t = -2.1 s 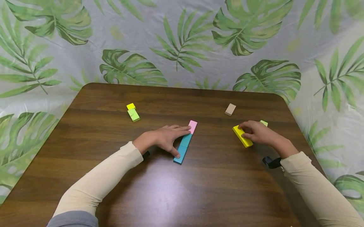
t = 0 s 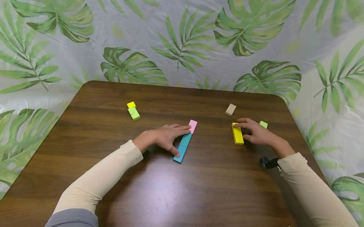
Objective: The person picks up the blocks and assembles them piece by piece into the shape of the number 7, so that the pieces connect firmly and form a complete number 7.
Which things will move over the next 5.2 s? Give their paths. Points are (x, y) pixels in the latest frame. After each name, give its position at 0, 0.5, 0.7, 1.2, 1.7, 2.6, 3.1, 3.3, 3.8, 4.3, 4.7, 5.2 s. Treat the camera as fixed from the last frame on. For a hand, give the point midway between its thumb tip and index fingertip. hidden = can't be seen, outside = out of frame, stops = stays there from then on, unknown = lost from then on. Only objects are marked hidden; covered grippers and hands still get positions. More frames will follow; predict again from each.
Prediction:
long yellow block: (238, 134) (232, 132) (231, 132) (229, 131) (216, 127) (205, 116) (201, 116) stops
right hand: (240, 130) (235, 129) (235, 129) (232, 129) (219, 125) (207, 114) (204, 113) stops

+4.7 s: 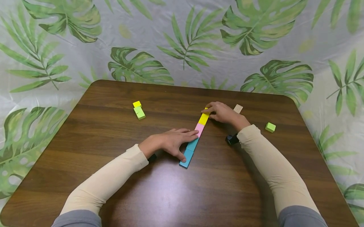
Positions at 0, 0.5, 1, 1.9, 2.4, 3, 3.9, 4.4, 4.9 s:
small lime green square block: (270, 127) (270, 127) (270, 127) (270, 127) (270, 127) (270, 127) (271, 128) (268, 129) (262, 130)
right hand: (208, 114) (207, 114) (207, 114) (236, 108) (271, 116) (275, 123) (271, 127) (269, 128) (263, 128)

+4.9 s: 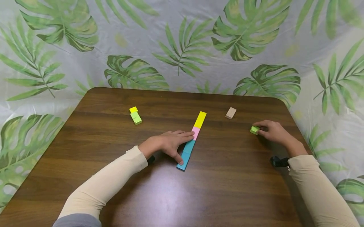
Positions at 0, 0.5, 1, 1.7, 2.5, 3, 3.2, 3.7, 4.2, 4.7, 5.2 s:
small lime green square block: (255, 131) (247, 131) (244, 131) (228, 130) (221, 128) (216, 122) (215, 119) (212, 114) (208, 109) (204, 109) (203, 109)
right hand: (256, 128) (249, 129) (245, 129) (230, 129) (223, 126) (218, 121) (216, 118) (213, 112) (210, 108) (207, 108) (205, 108)

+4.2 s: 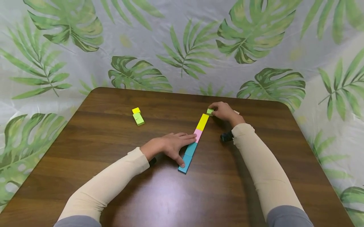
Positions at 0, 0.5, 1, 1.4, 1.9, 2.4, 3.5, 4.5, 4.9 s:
beige block: (236, 113) (236, 113) (236, 113) (236, 113) (236, 113) (236, 113) (233, 116) (230, 115) (228, 114)
right hand: (212, 110) (210, 110) (208, 110) (208, 110) (208, 110) (209, 110) (236, 114) (234, 114) (231, 112)

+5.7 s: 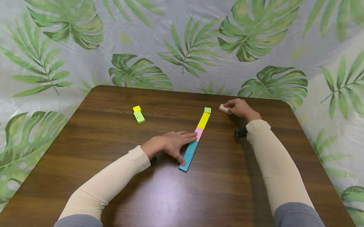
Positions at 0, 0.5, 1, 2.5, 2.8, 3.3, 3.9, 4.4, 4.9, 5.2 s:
beige block: (225, 109) (220, 107) (215, 105) (201, 103) (197, 105) (196, 107) stops
right hand: (228, 108) (223, 106) (218, 104) (202, 102) (199, 103) (198, 105) (199, 107) (200, 107) (199, 107) (202, 106)

